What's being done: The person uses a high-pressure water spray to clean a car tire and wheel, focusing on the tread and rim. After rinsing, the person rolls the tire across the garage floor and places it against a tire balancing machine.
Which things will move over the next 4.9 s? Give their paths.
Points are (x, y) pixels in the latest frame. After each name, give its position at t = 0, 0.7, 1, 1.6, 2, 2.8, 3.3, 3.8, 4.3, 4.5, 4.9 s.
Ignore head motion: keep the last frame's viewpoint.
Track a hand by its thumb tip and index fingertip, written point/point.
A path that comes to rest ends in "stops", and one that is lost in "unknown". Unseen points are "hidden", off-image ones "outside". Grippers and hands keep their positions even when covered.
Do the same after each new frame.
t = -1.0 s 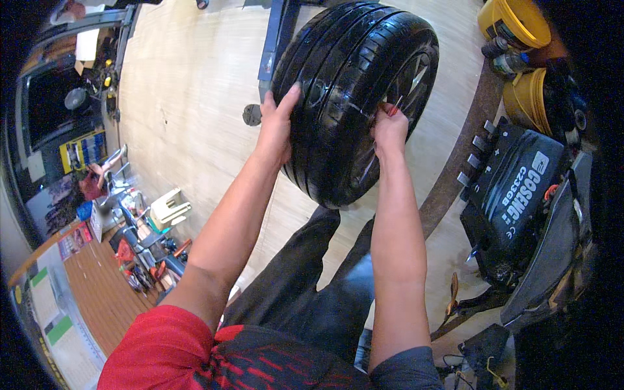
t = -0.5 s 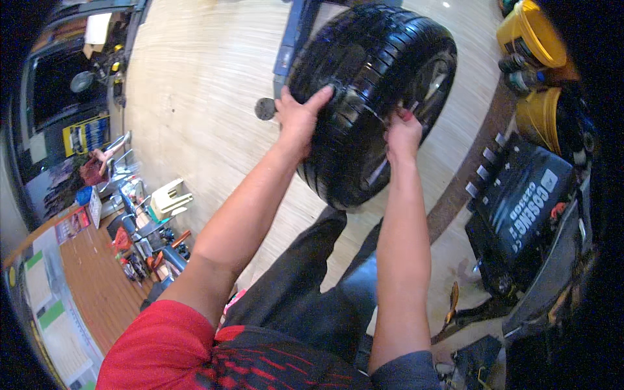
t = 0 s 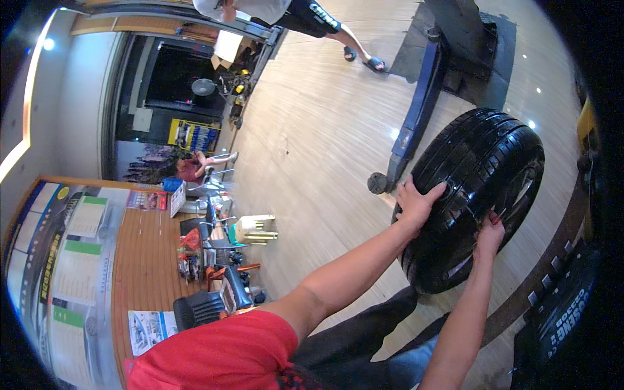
black car tire on alloy wheel: (470, 197) (472, 203) (472, 205) (471, 206) (473, 207) (473, 204) (471, 204) (471, 205) (467, 207) (461, 213) (466, 215)
left hand: (441, 189)/(405, 175) (440, 189)/(411, 174) (438, 187)/(409, 173) (443, 192)/(408, 176) (442, 189)/(408, 176) (440, 190)/(410, 174) (439, 188)/(412, 173) (436, 185)/(416, 179) (416, 159)/(406, 166) (424, 145)/(415, 136) (424, 140)/(421, 135)

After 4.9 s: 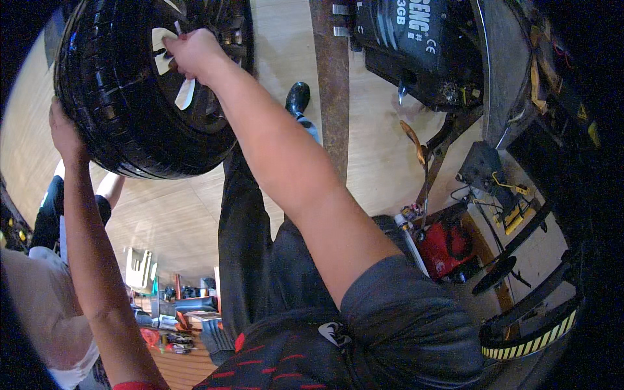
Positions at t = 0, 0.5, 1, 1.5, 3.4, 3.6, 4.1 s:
black car tire on alloy wheel: (156, 73) (155, 73) (152, 80) (159, 72) (161, 73) (162, 73) (158, 43)
small red-handled screwdriver: (180, 33) (176, 44) (189, 54) (213, 47) (198, 70) (192, 71) hidden
left hand: (57, 101)/(62, 95) (65, 104)/(68, 98) (68, 109)/(68, 103) (69, 99)/(68, 92) (62, 92)/(63, 84) (63, 94)/(63, 85) (90, 88)/(76, 83)
right hand: (167, 44)/(171, 50) (166, 59)/(168, 55) (174, 69)/(174, 64) (188, 64)/(190, 64) (201, 76)/(194, 65) (196, 78)/(192, 68) (219, 77)/(213, 67)

